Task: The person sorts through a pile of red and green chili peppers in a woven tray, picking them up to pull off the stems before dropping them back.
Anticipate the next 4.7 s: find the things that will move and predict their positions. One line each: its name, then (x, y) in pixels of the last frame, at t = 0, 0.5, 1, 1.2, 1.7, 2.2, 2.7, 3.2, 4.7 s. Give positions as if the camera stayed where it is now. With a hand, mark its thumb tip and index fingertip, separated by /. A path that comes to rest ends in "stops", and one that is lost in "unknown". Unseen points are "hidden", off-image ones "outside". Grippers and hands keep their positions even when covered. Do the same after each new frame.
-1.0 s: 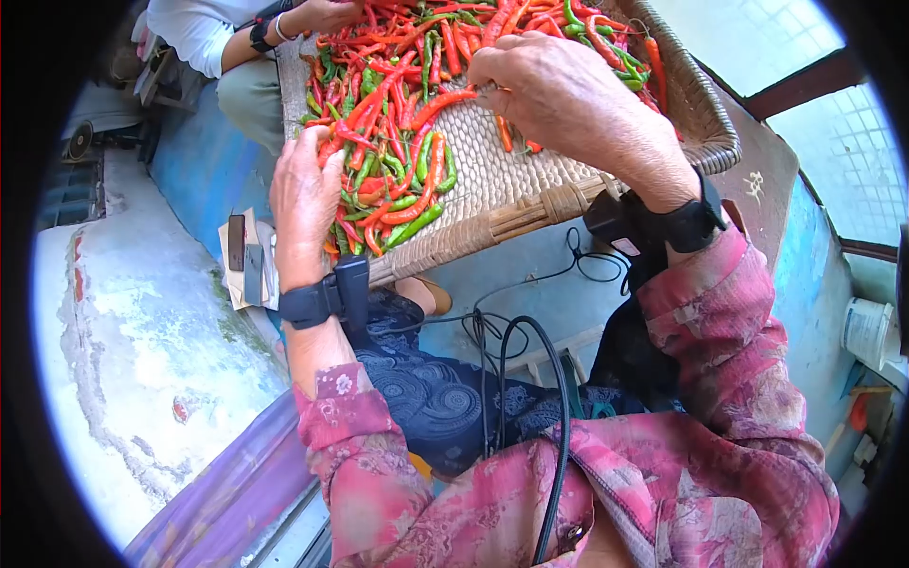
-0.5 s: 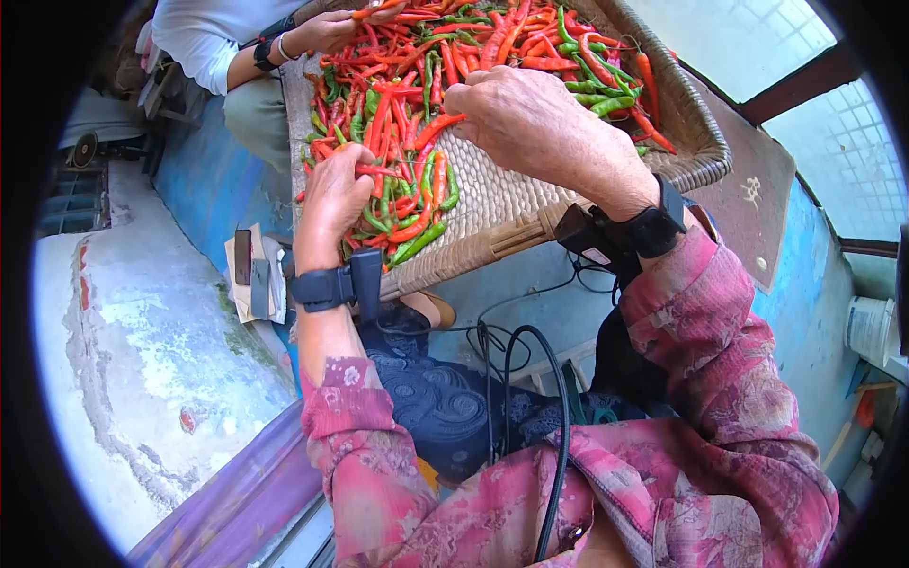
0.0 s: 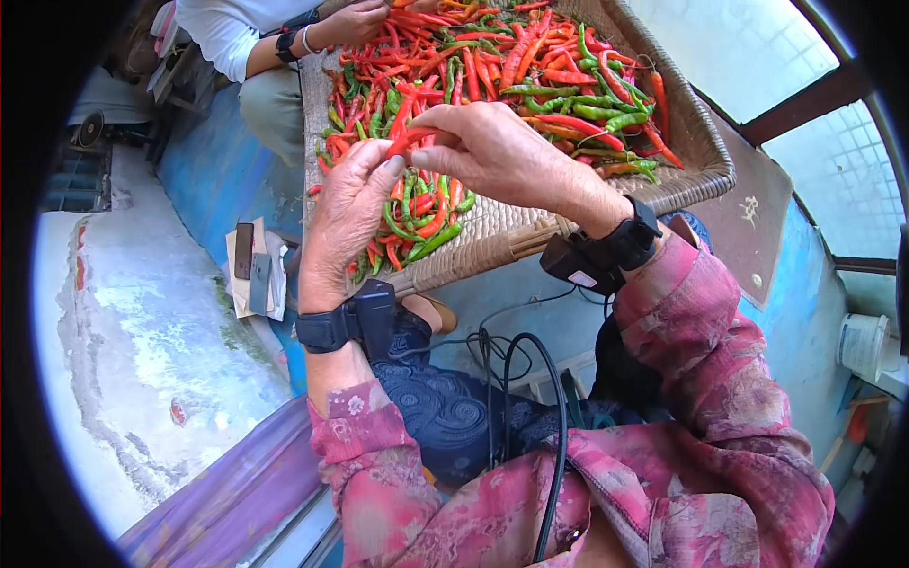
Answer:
small red chili pepper: (409, 138) (587, 25) hidden hidden hidden hidden hidden hidden hidden
curved green chili pepper: hidden hidden hidden (379, 155) (491, 191) (504, 196) (527, 61) hidden (534, 90)
long red chili pepper: hidden hidden hidden (364, 173) (452, 88) (607, 82) stops
left hand: (403, 159)/(401, 154) (383, 141)/(376, 135) (394, 158)/(383, 141) (366, 129)/(366, 124) (407, 144)/(409, 140) (474, 202)/(472, 198) (399, 127)/(388, 131) (411, 152)/(394, 150) (421, 147)/(453, 158)
right hand: (420, 154)/(426, 138) (568, 24)/(576, 17) (551, 73)/(552, 63) (498, 111)/(500, 99) (485, 102)/(499, 97) (509, 125)/(512, 113) (580, 78)/(578, 79) (558, 73)/(568, 65) (568, 13)/(553, 15)

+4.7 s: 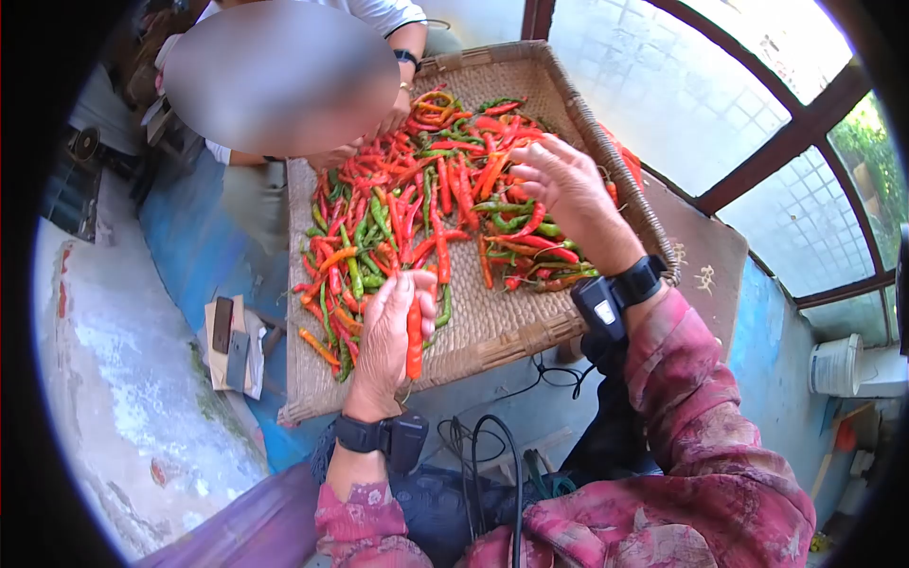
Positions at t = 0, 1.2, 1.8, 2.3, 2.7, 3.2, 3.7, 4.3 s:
orange-red chili pepper: (415, 335) (433, 291) hidden hidden hidden hidden hidden hidden
slim green chili pepper: hidden hidden (406, 284) (367, 285) (406, 293) hidden hidden hidden
light green chili pepper: hidden hidden hidden hidden hidden hidden (377, 281) (454, 324)
left hand: (405, 276)/(431, 283) (395, 302)/(384, 290) (399, 286)/(398, 282) (355, 289)/(355, 280) (376, 292)/(374, 288) (396, 284)/(390, 271) (348, 270)/(351, 262) (354, 287)/(353, 279)
right hand: (535, 144)/(521, 142) (496, 166)/(485, 155) (421, 287)/(421, 259) (409, 281)/(406, 263) (436, 287)/(435, 284) (454, 238)/(458, 228) (396, 311)/(410, 320) (418, 307)/(431, 310)

